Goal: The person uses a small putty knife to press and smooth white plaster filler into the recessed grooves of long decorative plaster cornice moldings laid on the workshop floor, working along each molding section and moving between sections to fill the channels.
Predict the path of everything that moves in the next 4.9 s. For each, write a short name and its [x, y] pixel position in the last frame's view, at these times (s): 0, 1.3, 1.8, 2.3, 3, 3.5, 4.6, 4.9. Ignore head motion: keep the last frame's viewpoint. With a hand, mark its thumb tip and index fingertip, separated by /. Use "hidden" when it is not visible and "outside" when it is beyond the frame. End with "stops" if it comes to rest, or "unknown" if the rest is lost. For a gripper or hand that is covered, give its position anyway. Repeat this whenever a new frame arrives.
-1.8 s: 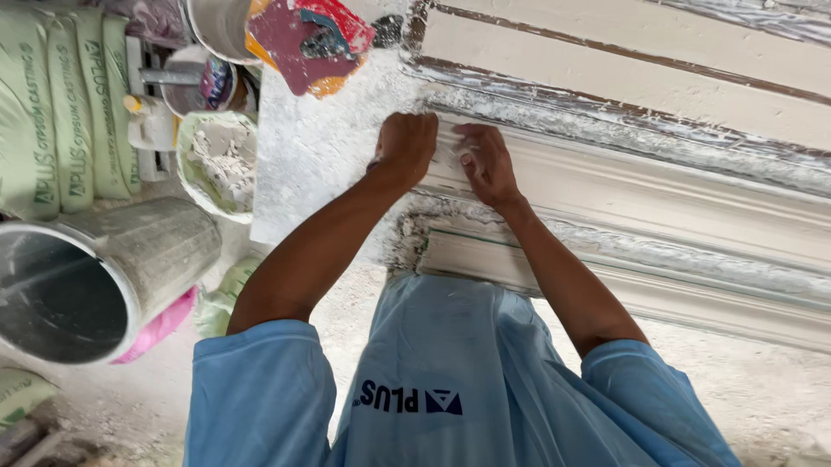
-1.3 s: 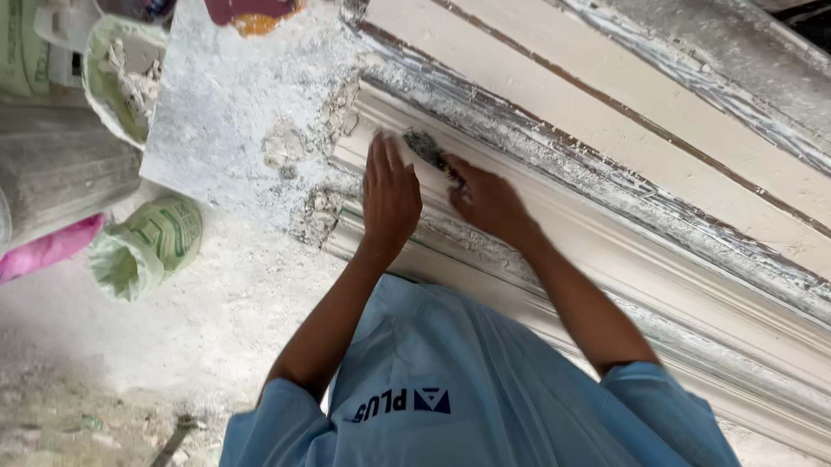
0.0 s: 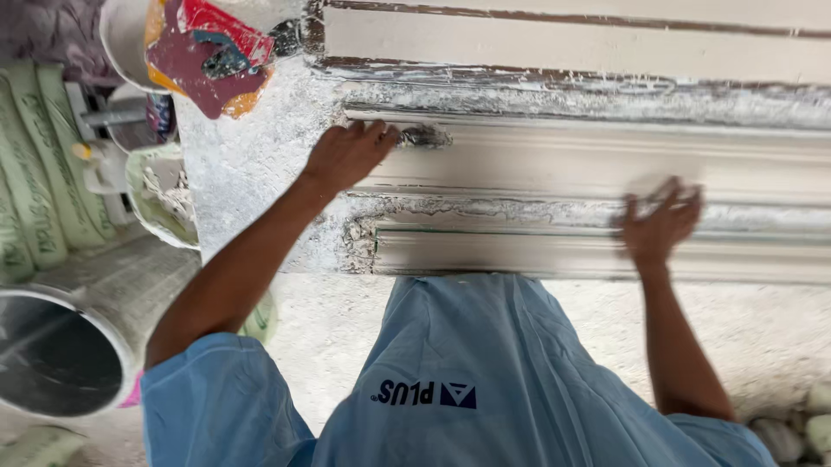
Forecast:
small metal putty knife: [410, 135] [596, 104] [584, 108] [673, 123] outside outside outside outside
left hand: [377, 148]/[387, 129] [576, 90]/[582, 81] [542, 106]/[573, 93] [631, 113]/[660, 104] outside outside outside outside
right hand: [626, 195]/[678, 177] [721, 230]/[743, 208] [781, 207]/[815, 185] [780, 213]/[817, 189] outside outside outside outside

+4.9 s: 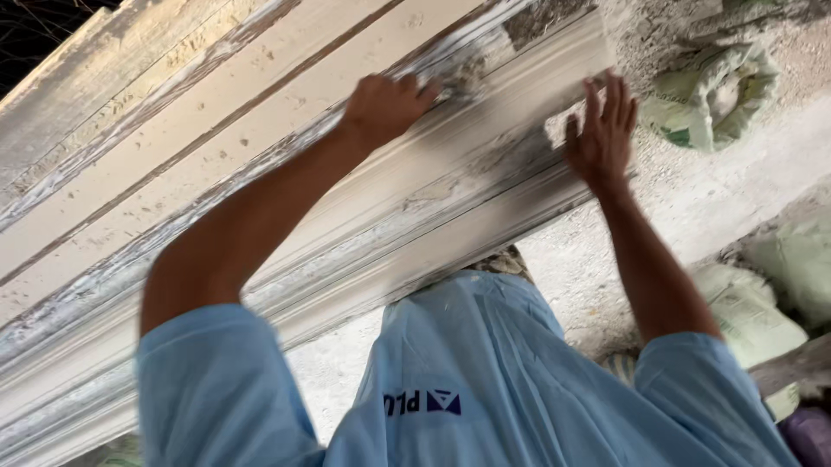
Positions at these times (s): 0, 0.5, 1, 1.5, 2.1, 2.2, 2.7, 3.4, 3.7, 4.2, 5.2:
small metal putty knife: [448, 88] [511, 51] [436, 129] [259, 351] [190, 419] [153, 428] outside outside outside outside outside
left hand: [402, 107]/[427, 84] [500, 47]/[511, 28] [429, 162]/[417, 140] [283, 361]/[264, 356] [211, 420]/[198, 422] [171, 430]/[162, 429] outside outside outside outside outside
right hand: [573, 109]/[591, 76] [551, 124]/[571, 87] [571, 100]/[584, 62] [275, 259]/[290, 251] [160, 389]/[166, 379] [102, 398]/[114, 386] outside outside outside outside [89, 401]/[100, 373]

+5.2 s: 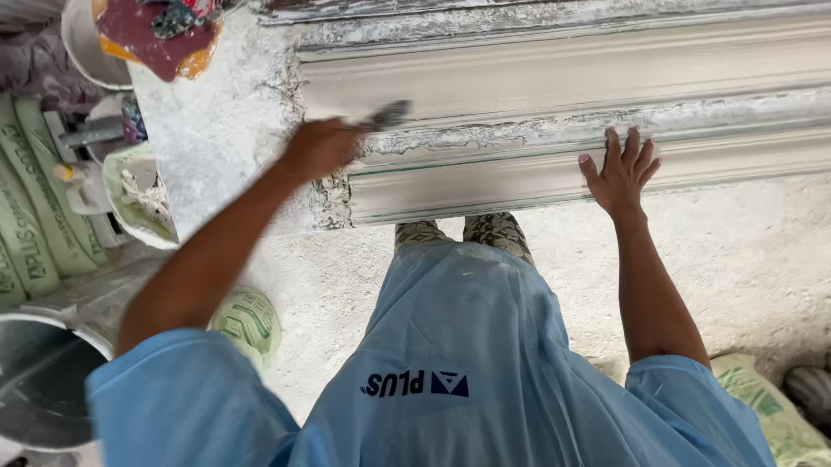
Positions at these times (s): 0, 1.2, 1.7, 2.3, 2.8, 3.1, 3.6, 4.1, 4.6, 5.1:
small metal putty knife: [379, 119] [697, 91] outside outside outside outside outside outside outside outside
left hand: [362, 144]/[368, 138] [675, 112]/[666, 113] outside outside outside outside outside outside outside outside
right hand: [580, 158]/[611, 130] [588, 184]/[648, 160] [816, 199]/outside outside outside outside outside outside outside outside

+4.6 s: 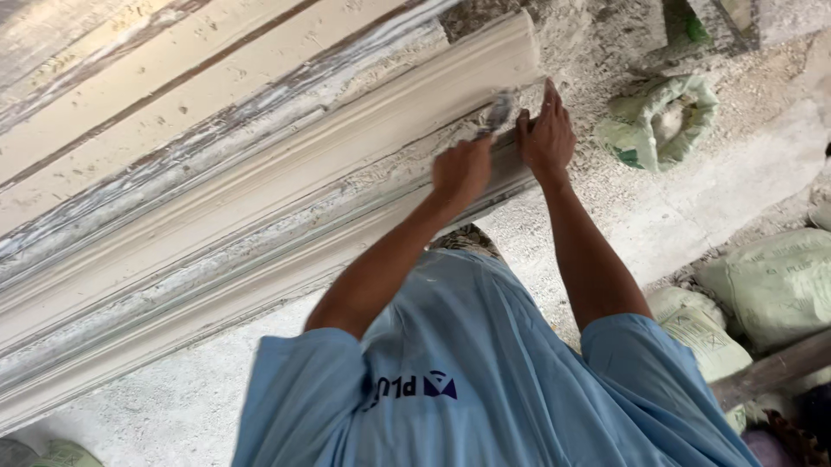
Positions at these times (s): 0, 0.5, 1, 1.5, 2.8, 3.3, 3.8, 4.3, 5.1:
small metal putty knife: [495, 119] [507, 111] [286, 244] [156, 426] outside outside outside outside outside
left hand: [482, 154]/[482, 151] [513, 138]/[521, 125] [300, 268]/[278, 252] [168, 434]/[171, 426] outside outside outside outside outside
right hand: [522, 105]/[552, 67] [556, 94]/[567, 64] [435, 123]/[435, 111] [156, 357]/[161, 354] outside outside outside outside outside

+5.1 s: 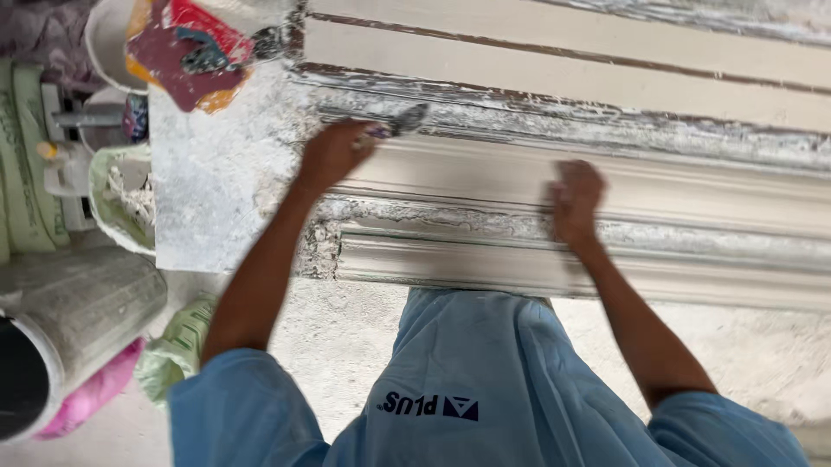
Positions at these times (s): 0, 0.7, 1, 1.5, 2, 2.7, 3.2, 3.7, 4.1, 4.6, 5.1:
small metal putty knife: [395, 126] [517, 141] [509, 145] [470, 142] [492, 141] [495, 155] [643, 173] [740, 183] [606, 153] [628, 148] outside
left hand: [372, 146]/[373, 122] [488, 151]/[493, 138] [477, 151]/[485, 133] [469, 157]/[496, 144] [482, 149]/[494, 136] [479, 163]/[507, 158] [607, 181]/[640, 177] [717, 188]/[725, 184] [598, 163]/[588, 155] [627, 159]/[644, 137] outside
right hand: [553, 185]/[558, 166] [651, 233]/[675, 218] [645, 234]/[671, 221] [641, 236]/[669, 220] [634, 241]/[665, 223] [753, 241]/[785, 231] [759, 241]/[792, 231] [761, 242]/[796, 229] [763, 240]/[794, 231] [758, 238]/[794, 229] [803, 244]/[827, 229]

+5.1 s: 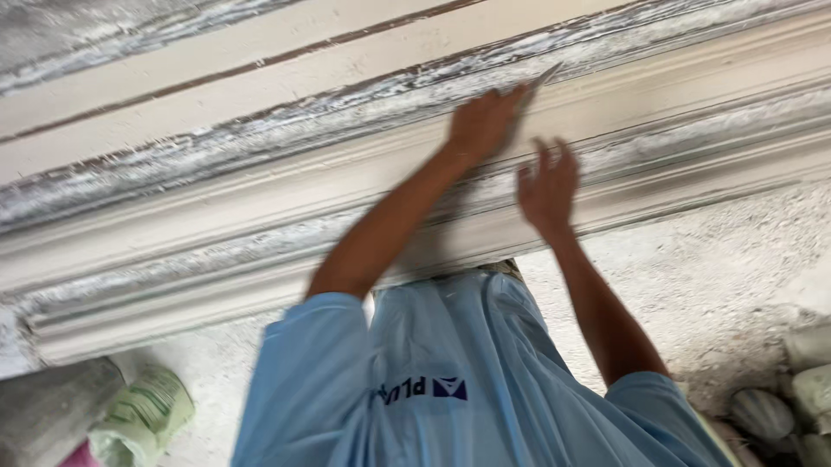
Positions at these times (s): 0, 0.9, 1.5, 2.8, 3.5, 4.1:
small metal putty knife: [539, 82] [378, 119] [471, 92] [788, 31] outside [742, 12]
left hand: [507, 108]/[526, 75] [368, 129]/[383, 109] [456, 108]/[470, 82] [755, 40]/[778, 25] outside [718, 27]/[715, 7]
right hand: [528, 165]/[545, 139] [621, 136]/[651, 105] [622, 136]/[648, 108] [792, 106]/[826, 71] [772, 118]/[795, 86] outside

